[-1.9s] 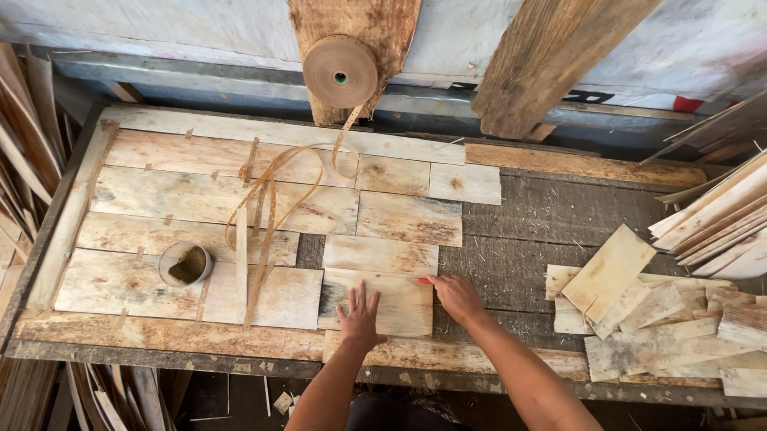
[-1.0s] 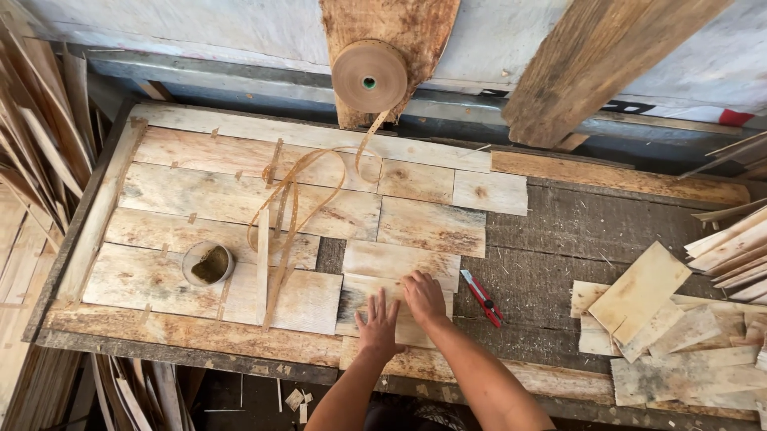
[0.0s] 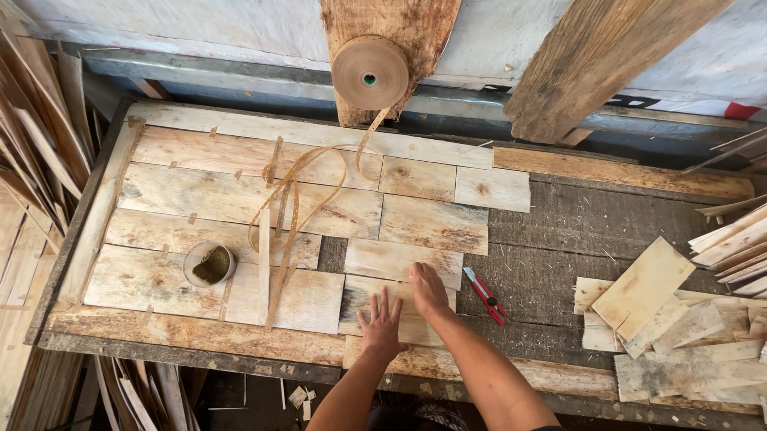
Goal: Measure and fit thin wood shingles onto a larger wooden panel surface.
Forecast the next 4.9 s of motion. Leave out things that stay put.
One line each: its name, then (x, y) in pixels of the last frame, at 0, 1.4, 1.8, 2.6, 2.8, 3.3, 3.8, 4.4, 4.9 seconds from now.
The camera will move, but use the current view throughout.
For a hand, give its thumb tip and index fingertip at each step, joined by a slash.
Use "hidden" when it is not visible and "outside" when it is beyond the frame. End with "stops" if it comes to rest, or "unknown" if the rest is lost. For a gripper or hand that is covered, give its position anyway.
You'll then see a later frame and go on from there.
yellowish shingle with dark stained end: (397, 311) (397, 311) (397, 311) (397, 311) (397, 311) (397, 311) (397, 311) (414, 324) (414, 323)
pale shingle with reddish speckles: (404, 262) (403, 267) (400, 268) (393, 269) (395, 268) (386, 266) stops
long thin wood offcut: hidden (429, 256) (434, 254) (420, 255) (426, 256) (416, 258) (417, 265) (429, 375) (429, 375)
left hand: (410, 353)/(399, 297) (409, 347)/(393, 286) (407, 342)/(390, 285) (406, 328)/(388, 285) (406, 327)/(388, 285) (407, 327)/(388, 284) (400, 328)/(385, 286) (377, 311)/(378, 291) (395, 324)/(392, 291)
right hand: (418, 282)/(415, 276) (449, 281)/(453, 276) (450, 278)/(454, 275) (440, 277)/(443, 274) (445, 278)/(448, 277) (438, 278)/(440, 275) (440, 287)/(443, 285) (435, 339)/(435, 337) (422, 352)/(429, 348)

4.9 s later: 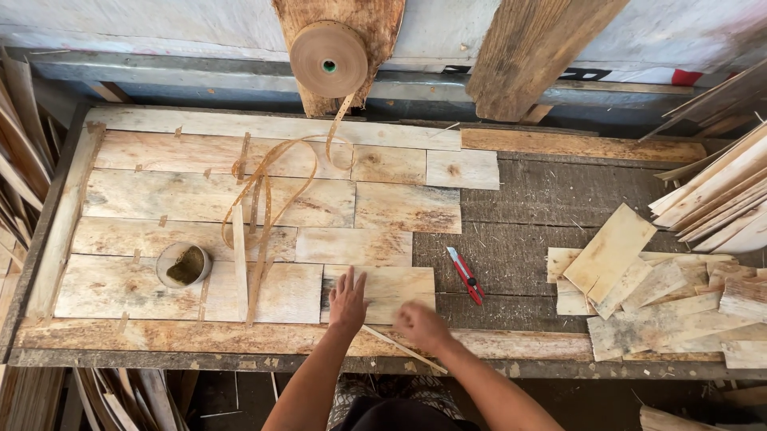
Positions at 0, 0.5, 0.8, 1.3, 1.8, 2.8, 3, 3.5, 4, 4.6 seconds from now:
long thin wood offcut: (403, 347) (380, 336) (380, 375) hidden hidden hidden hidden hidden hidden hidden
left hand: (368, 303)/(363, 271) (353, 304)/(364, 275) (360, 301)/(363, 272) (368, 307)/(362, 269) (369, 306)/(363, 267) (372, 328)/(364, 272) stops
right hand: (393, 326)/(400, 322) (392, 342)/(388, 338) (380, 343)/(388, 345) (417, 296)/(426, 265) (415, 297)/(422, 267) (417, 287)/(439, 261) (427, 279)/(438, 268) (438, 275)/(439, 273) stops

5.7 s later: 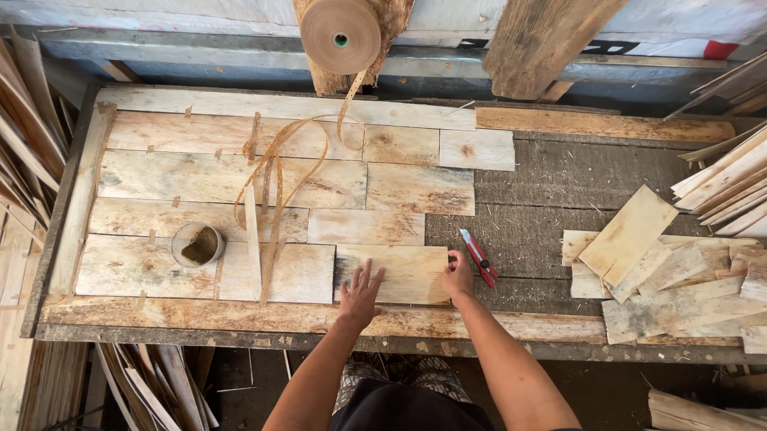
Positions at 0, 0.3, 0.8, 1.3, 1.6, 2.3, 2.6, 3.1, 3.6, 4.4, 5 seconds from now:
red utility knife: (479, 257) (479, 257) (479, 257) (479, 257) (479, 257) (478, 257) (477, 257) (441, 246) (394, 239) (401, 225) (414, 221)
left hand: (383, 314)/(383, 268) (383, 316)/(383, 269) (381, 315)/(381, 270) (384, 315)/(383, 269) (384, 314)/(383, 268) (382, 314)/(383, 269) (383, 314)/(383, 269) (384, 318)/(383, 270) (382, 319)/(379, 264) (385, 322)/(378, 258) (363, 289)/(376, 259)
right hand: (443, 268)/(448, 254) (445, 270)/(450, 254) (444, 270)/(449, 255) (445, 271)/(450, 258) (445, 270)/(450, 256) (469, 263)/(484, 247) (476, 268)/(486, 251) (436, 254)/(444, 239) (397, 246)/(398, 228) (399, 236)/(404, 225) (407, 233)/(409, 221)

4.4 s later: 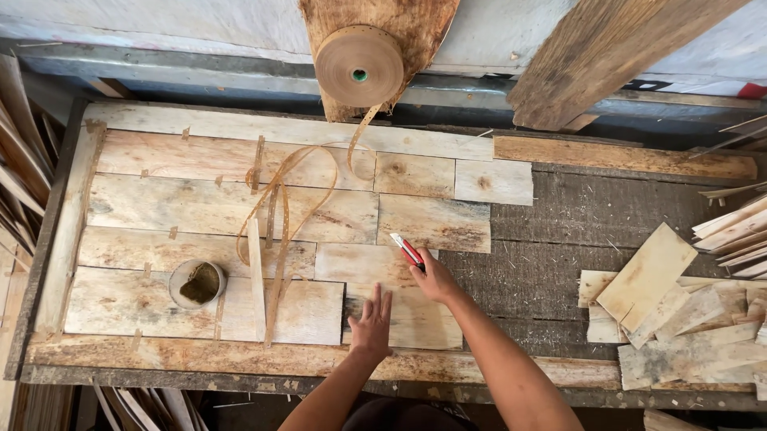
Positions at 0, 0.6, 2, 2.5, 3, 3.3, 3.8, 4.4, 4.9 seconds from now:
red utility knife: (412, 254) (427, 250) (390, 286) stops
left hand: (394, 358)/(387, 290) (371, 321)/(385, 289) (372, 323)/(379, 280) (372, 320)/(378, 285) (374, 321)/(378, 284) (374, 320)/(378, 284) (379, 321)/(355, 277) (375, 320)/(355, 275) (367, 315)/(353, 276)
right hand: (411, 267)/(416, 254) (419, 264)/(422, 250) (395, 288)/(385, 280) (394, 288)/(384, 280) (393, 289)/(384, 280) (393, 289)/(383, 279) (392, 289)/(383, 281) stops

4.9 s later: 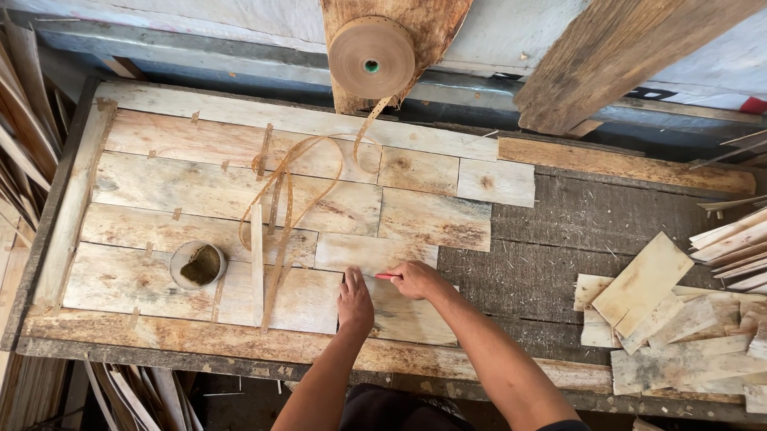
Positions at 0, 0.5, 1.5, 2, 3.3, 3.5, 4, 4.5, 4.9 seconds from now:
red utility knife: (391, 277) (390, 279) (390, 275) (393, 277) (415, 279) (417, 279) (422, 280) (432, 281) (442, 283)
right hand: (392, 281)/(387, 275) (392, 283)/(386, 277) (393, 279)/(388, 274) (397, 280)/(391, 274) (420, 282)/(411, 276) (422, 282)/(413, 278) (427, 285)/(423, 280) (437, 285)/(431, 281) (448, 286)/(443, 280)

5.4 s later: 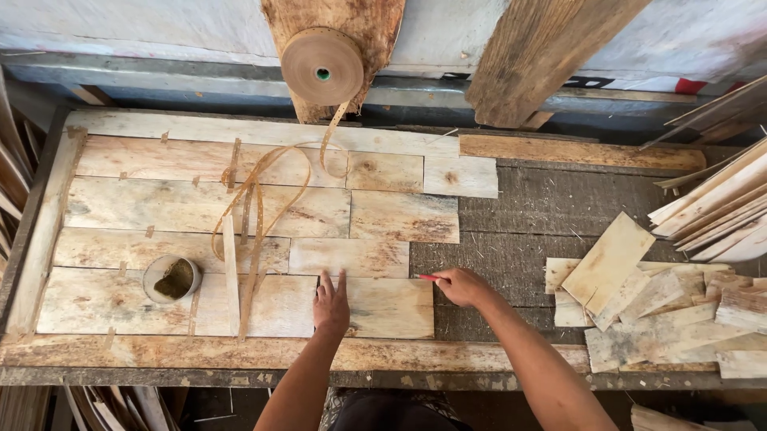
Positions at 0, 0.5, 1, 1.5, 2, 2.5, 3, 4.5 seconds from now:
red utility knife: (434, 278) (448, 277) (457, 278) (457, 278) (457, 277) (445, 282) (409, 283) (444, 286)
yellowish shingle with dark stained end: (376, 308) (376, 308) (381, 305) (444, 233) (475, 215) stops
left hand: (338, 303)/(340, 268) (340, 305)/(342, 273) (353, 302)/(339, 271) (348, 286)/(344, 279) (360, 305)/(362, 273) (360, 303)/(362, 275) (361, 304)/(361, 277) (365, 289)/(365, 279)
right hand: (439, 281)/(433, 276) (449, 287)/(457, 271) (433, 293)/(439, 286) (477, 276)/(472, 273) (453, 294)/(466, 277) (451, 302)/(459, 282) (421, 292)/(413, 274) (453, 305)/(459, 286)

